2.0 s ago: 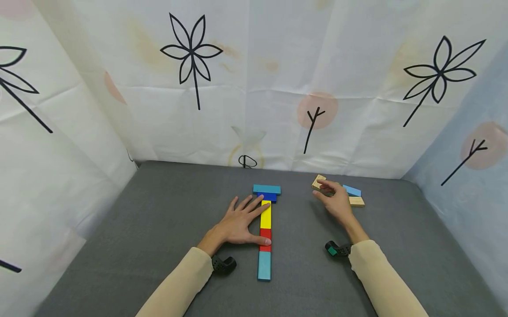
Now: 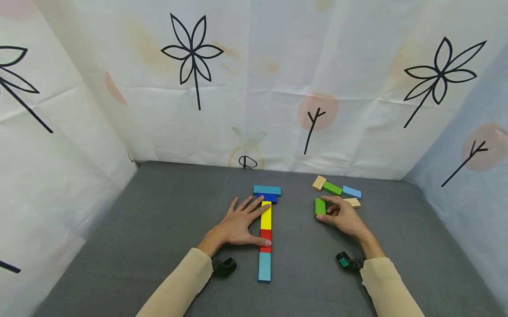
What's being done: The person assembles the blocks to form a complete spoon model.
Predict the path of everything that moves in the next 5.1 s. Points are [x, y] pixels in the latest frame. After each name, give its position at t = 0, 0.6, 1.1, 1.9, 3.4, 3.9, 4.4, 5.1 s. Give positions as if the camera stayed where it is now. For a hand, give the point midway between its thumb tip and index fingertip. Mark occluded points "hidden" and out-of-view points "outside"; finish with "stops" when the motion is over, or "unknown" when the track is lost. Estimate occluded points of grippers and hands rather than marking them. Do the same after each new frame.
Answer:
green block: [320, 207] [291, 185] [283, 180] stops
right hand: [319, 207] [290, 185] [281, 179] [279, 180] [278, 181] [292, 177] [323, 184] [323, 188]

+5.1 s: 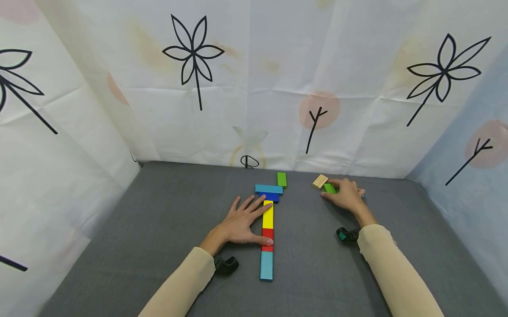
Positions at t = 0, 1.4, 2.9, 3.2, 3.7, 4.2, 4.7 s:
green block: [329, 188] [293, 177] [257, 176] stops
right hand: [325, 187] [292, 178] [255, 176] stops

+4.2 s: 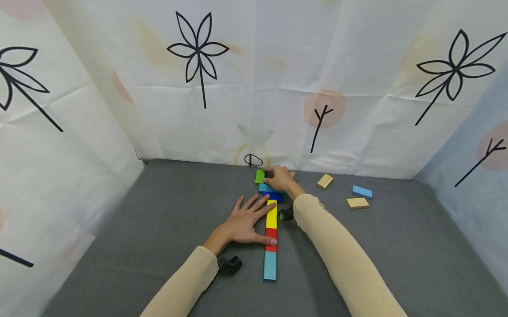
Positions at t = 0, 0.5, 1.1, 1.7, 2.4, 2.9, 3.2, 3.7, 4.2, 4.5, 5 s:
right hand: [262, 174] [261, 174] [272, 167] [272, 168] [262, 174] [260, 175] [260, 175] [270, 170] [303, 171] [319, 174] [322, 178]

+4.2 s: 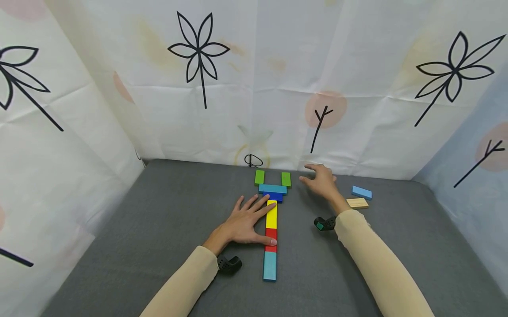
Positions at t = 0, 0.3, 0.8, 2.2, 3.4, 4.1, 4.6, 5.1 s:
natural wood block: [324, 181] [324, 181] [325, 180] [313, 179] [273, 179] stops
right hand: [302, 172] [318, 174] [322, 179] [313, 180] [272, 180] [272, 180] [273, 181] [276, 178]

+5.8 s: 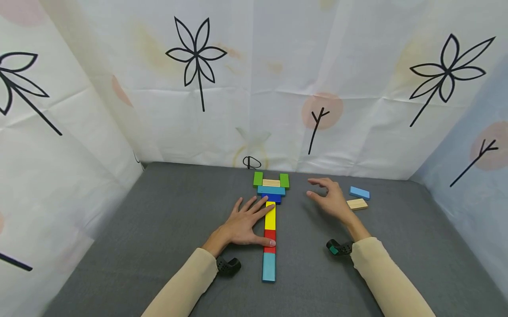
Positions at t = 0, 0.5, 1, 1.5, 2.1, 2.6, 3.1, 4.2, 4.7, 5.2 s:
natural wood block: [357, 204] [357, 204] [356, 204] [356, 205] [354, 207] [336, 200] [303, 192] [276, 176] [272, 175] [272, 176]
right hand: [308, 187] [341, 195] [353, 203] [354, 207] [356, 210] [336, 203] [302, 194] [275, 178] [272, 176] [271, 175]

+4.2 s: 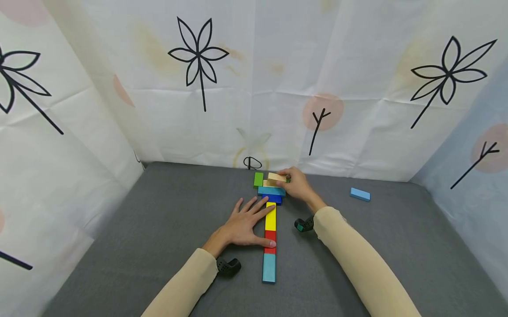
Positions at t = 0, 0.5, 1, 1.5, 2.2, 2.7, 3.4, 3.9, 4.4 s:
right hand: [276, 179] [272, 176] [271, 176] [271, 175] [271, 176] [277, 173] [326, 182] [362, 193] [357, 193]

